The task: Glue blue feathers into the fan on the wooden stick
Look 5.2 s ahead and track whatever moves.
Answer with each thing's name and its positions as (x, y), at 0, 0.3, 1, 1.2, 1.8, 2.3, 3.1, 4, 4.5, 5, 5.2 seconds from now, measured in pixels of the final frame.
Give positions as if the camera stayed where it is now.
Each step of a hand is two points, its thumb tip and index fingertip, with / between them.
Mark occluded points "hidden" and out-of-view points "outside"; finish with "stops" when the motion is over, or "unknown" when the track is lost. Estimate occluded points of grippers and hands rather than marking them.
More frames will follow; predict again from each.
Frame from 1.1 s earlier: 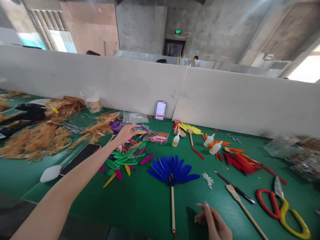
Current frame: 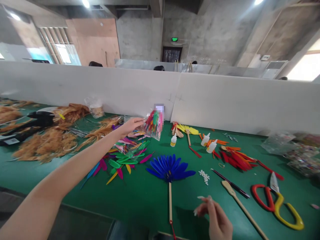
clear bag of mixed feathers, mostly pink and red: (154, 125) (153, 159) (161, 160) (162, 160) (165, 160) (167, 165) (169, 171) (164, 177) (161, 183) (163, 185) (163, 186)
left hand: (146, 122)/(149, 122) (149, 147)/(153, 149) (145, 143)/(150, 146) (149, 150)/(149, 153) (153, 153)/(146, 157) (149, 160)/(159, 159) (160, 155)/(153, 157) (154, 154)/(159, 160) (156, 160)/(159, 164) (158, 169)/(163, 169) (163, 168)/(159, 172)
right hand: (209, 201)/(201, 199) (196, 171)/(186, 154) (178, 157)/(173, 161) (179, 156)/(175, 162) (182, 157)/(178, 156) (186, 159)/(180, 160) (178, 173)/(161, 170) (176, 182)/(171, 174) (178, 185)/(169, 181) (176, 183)/(174, 198) (178, 185)/(174, 202)

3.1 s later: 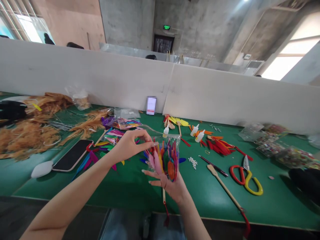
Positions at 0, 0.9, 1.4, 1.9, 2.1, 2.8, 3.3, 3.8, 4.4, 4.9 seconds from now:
clear bag of mixed feathers, mostly pink and red: (164, 159) (159, 165) (156, 170) (158, 172) (158, 173) (161, 175) (162, 173) (160, 173) (166, 172) (169, 176)
left hand: (155, 144)/(148, 147) (149, 144)/(153, 149) (151, 150)/(154, 153) (154, 157)/(158, 158) (158, 157)/(154, 161) (161, 155)/(158, 158) (155, 165)/(153, 164) (157, 143)/(154, 148) (161, 148)/(163, 152) (170, 148)/(161, 148)
right hand: (172, 160)/(155, 159) (170, 169)/(165, 162) (172, 171)/(163, 169) (170, 169)/(168, 183) (172, 171)/(168, 186) (168, 177)/(166, 169) (167, 174)/(166, 172) (162, 181)/(165, 172) (169, 174)/(170, 168) (169, 175)/(160, 166)

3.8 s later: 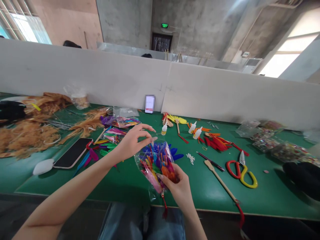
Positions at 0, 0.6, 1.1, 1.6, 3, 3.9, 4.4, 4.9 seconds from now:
clear bag of mixed feathers, mostly pink and red: (157, 167) (163, 166) (165, 169) (169, 160) (166, 168) (179, 181) (186, 187) (184, 189)
single purple feather: hidden hidden hidden hidden hidden (167, 140) (153, 150) (154, 160)
left hand: (154, 139)/(151, 144) (158, 143)/(160, 147) (166, 143)/(158, 143) (169, 129)/(161, 134) (160, 158)/(155, 154) (148, 142)/(146, 149) (137, 146)/(133, 150) (139, 150)/(134, 156)
right hand: (159, 175)/(162, 167) (166, 168)/(167, 163) (166, 169)/(158, 162) (178, 188)/(170, 164) (177, 171)/(174, 172) unknown

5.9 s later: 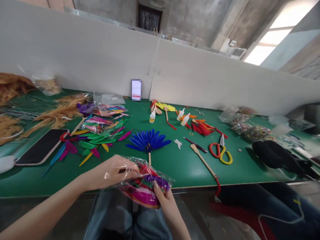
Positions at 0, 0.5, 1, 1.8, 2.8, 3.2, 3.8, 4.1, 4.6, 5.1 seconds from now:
clear bag of mixed feathers, mostly pink and red: (143, 185) (135, 185) (150, 159) (117, 111) (123, 113) stops
clear bag of mixed feathers with orange, purple and blue: (110, 110) (110, 110) (110, 110) (110, 110) (110, 110) (102, 109) (105, 110) (105, 110) (99, 107) (89, 103)
left hand: (137, 172)/(135, 180) (131, 174)/(121, 184) (116, 154)/(123, 150) (118, 107)/(118, 107) (109, 116)/(107, 113) (94, 103)/(92, 101) (106, 114)/(109, 108) (101, 117)/(99, 112) (93, 110)/(91, 108) (79, 105)/(82, 103)
right hand: (155, 183)/(151, 180) (151, 180)/(149, 178) (158, 160)/(158, 160) (166, 155)/(170, 150) (168, 153)/(171, 150) stops

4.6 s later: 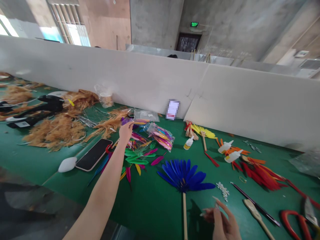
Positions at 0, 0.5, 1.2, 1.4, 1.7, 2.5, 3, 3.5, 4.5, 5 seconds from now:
clear bag of mixed feathers with orange, purple and blue: (139, 123) (133, 119) (141, 111) (156, 138) (155, 139) (158, 134) (181, 158) (182, 145) (172, 155) (176, 152)
left hand: (135, 125)/(133, 123) (126, 120)/(128, 118) (134, 116)/(136, 111) (159, 133)/(159, 132) (154, 131)/(153, 129) (150, 124)/(156, 118) (172, 137)/(188, 134) (168, 140)/(170, 133) (174, 165)/(171, 161) (172, 158)/(172, 154)
right hand: (215, 206)/(216, 200) (215, 205)/(216, 200) (211, 207)/(213, 200) (212, 208)/(214, 200) (212, 207)/(213, 200) (213, 209)/(213, 201) (186, 184)/(181, 164) (179, 156)/(180, 152) (171, 163)/(172, 162) (179, 160)/(177, 156)

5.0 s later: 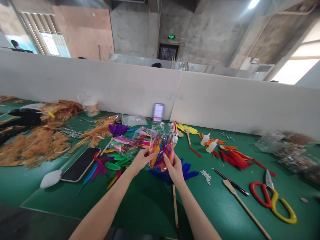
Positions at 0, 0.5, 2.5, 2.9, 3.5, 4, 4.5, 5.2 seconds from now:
clear bag of mixed feathers with orange, purple and blue: (162, 148) (164, 152) (168, 148) (171, 152) (167, 152) (170, 153) (160, 154) (156, 157)
left hand: (159, 153)/(159, 151) (161, 156)/(162, 151) (137, 146)/(135, 151) unknown
right hand: (164, 154)/(163, 151) (165, 155)/(163, 153) (171, 156)/(170, 152) (172, 156)/(171, 151) (173, 158)/(173, 152) (175, 160)/(175, 154) (182, 151)/(167, 146) (169, 155)/(167, 153)

